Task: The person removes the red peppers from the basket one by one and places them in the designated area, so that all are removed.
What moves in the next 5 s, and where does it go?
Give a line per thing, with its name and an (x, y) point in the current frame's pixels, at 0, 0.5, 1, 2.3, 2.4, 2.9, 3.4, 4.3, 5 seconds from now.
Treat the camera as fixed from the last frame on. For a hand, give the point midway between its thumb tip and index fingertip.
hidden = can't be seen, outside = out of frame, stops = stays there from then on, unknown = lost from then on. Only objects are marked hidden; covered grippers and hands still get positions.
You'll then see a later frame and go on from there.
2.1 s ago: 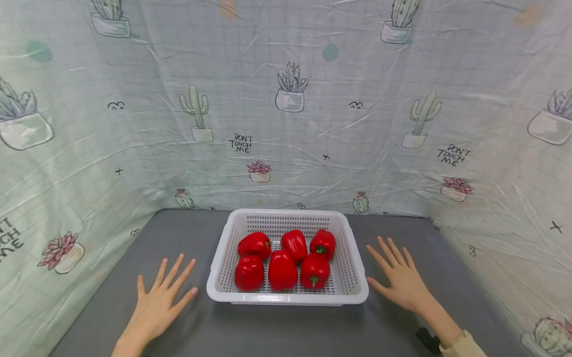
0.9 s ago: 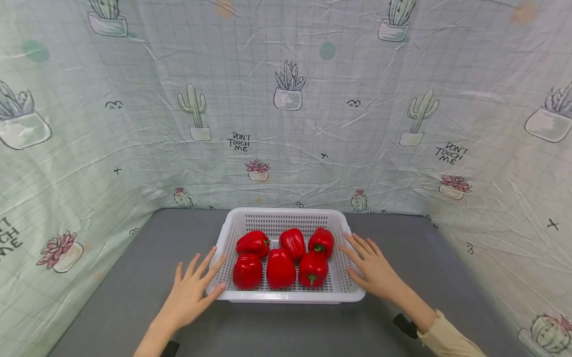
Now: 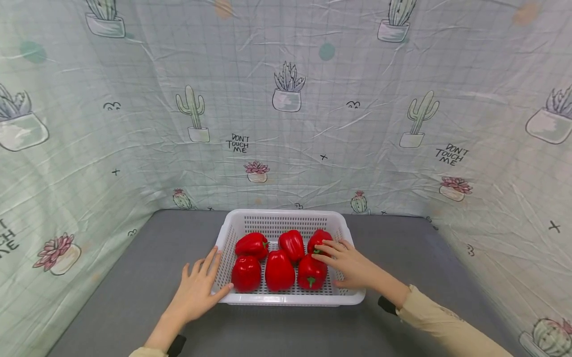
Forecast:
red bell pepper: (312, 273) (312, 273) (312, 273) (320, 275) (321, 273) (329, 266) (337, 258) (355, 238) (366, 227)
right hand: (321, 273) (313, 278) (312, 281) (317, 278) (318, 276) (326, 269) (334, 260) (352, 240) (363, 226)

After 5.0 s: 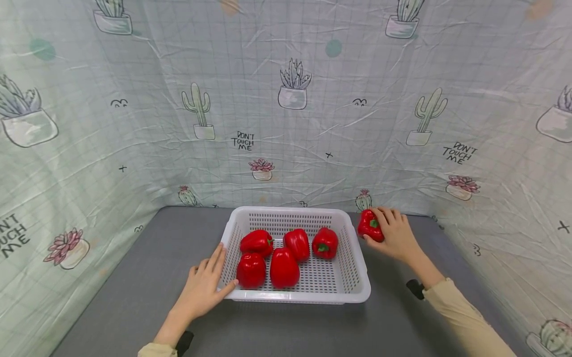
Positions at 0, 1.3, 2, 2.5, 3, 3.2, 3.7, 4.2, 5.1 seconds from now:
right hand: (368, 224) (367, 219) (366, 220) (367, 221) (368, 221) (369, 220) (362, 221) (344, 228) (324, 247)

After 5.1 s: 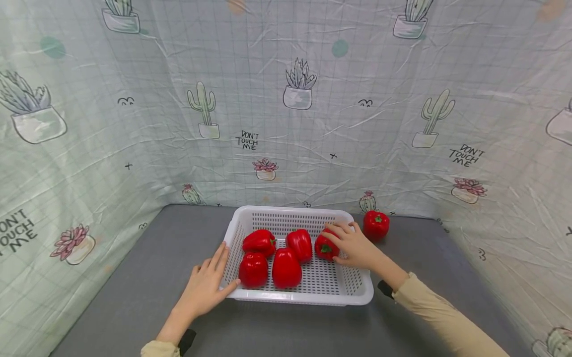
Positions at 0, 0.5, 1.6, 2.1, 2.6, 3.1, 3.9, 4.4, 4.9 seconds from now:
red bell pepper: (326, 245) (326, 245) (326, 246) (326, 247) (325, 248) (328, 245) (339, 247) (345, 242) (358, 238)
right hand: (326, 248) (325, 252) (323, 250) (323, 250) (322, 250) (325, 249) (335, 249) (340, 244) (354, 239)

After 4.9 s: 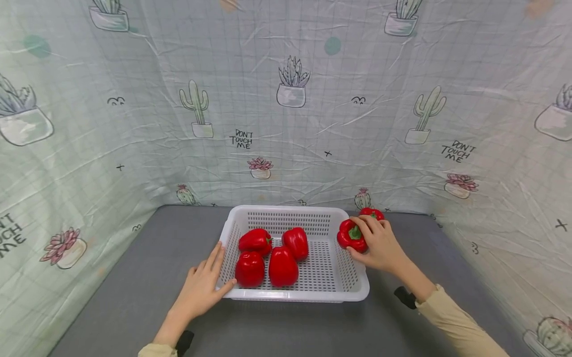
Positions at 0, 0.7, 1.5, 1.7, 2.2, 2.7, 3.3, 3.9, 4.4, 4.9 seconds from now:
red bell pepper: (353, 235) (373, 229) (398, 221) (399, 219) (399, 215) (401, 220) (398, 225) stops
right hand: (349, 236) (373, 227) (400, 218) (400, 215) (400, 210) (400, 214) (394, 222) (392, 227) (391, 226) (391, 221)

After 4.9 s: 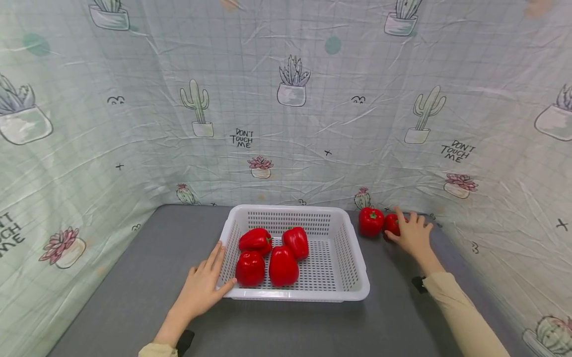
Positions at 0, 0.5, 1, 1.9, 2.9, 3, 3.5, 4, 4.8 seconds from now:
red bell pepper: (283, 266) (283, 266) (283, 266) (283, 266) (284, 265) (284, 265) (292, 263) (293, 271) (299, 262)
right hand: (391, 221) (370, 228) (344, 246) (294, 266) (282, 273) (284, 272) (294, 267) (290, 271) (296, 263)

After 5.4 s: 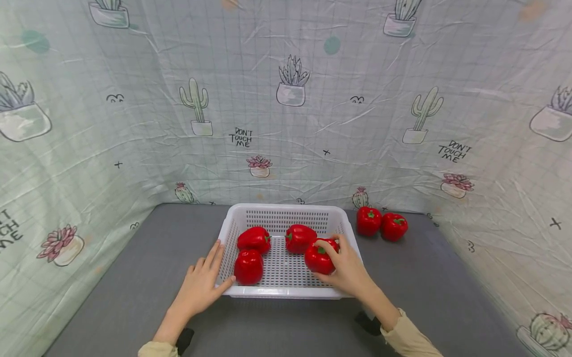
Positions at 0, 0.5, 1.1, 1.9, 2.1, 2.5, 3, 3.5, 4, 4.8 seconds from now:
red bell pepper: (321, 256) (341, 257) (356, 252) (377, 244) (379, 243) (378, 243) stops
right hand: (314, 262) (335, 262) (352, 257) (376, 246) (379, 243) (378, 244) stops

